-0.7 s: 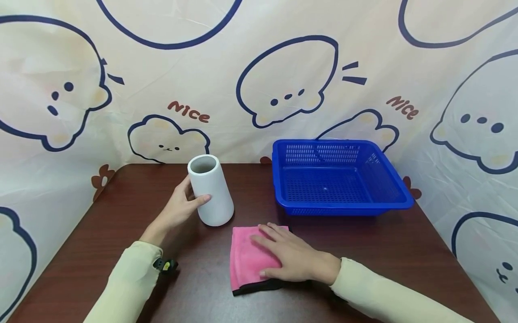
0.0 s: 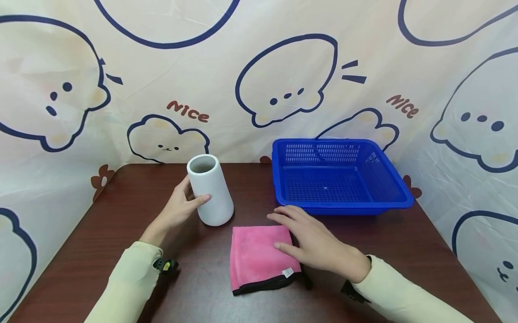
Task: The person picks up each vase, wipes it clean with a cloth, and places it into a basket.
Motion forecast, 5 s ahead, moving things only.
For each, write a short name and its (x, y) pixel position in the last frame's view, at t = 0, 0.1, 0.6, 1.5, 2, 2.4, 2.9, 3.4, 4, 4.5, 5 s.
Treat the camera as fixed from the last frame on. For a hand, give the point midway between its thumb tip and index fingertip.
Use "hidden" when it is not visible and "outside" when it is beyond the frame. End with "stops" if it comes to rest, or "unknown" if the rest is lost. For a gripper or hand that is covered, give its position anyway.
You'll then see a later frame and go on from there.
white ceramic vase: (211, 191) (211, 191) (211, 191) (211, 191) (211, 191) (211, 191) (211, 192) (210, 187) (218, 174) (230, 161) (248, 150)
right hand: (267, 230) (271, 225) (304, 211) (350, 201) (355, 205) stops

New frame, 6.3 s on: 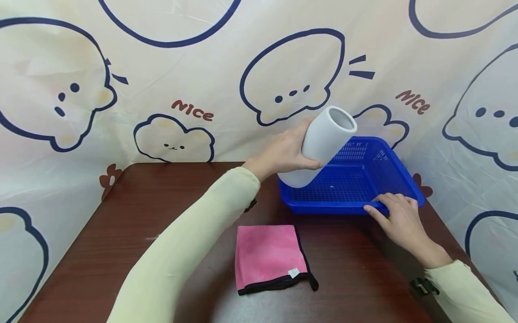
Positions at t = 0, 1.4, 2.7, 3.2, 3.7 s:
white ceramic vase: (318, 148) (335, 176) (331, 190) (331, 190) hidden
left hand: (316, 141) (338, 175) (336, 190) (333, 191) unknown

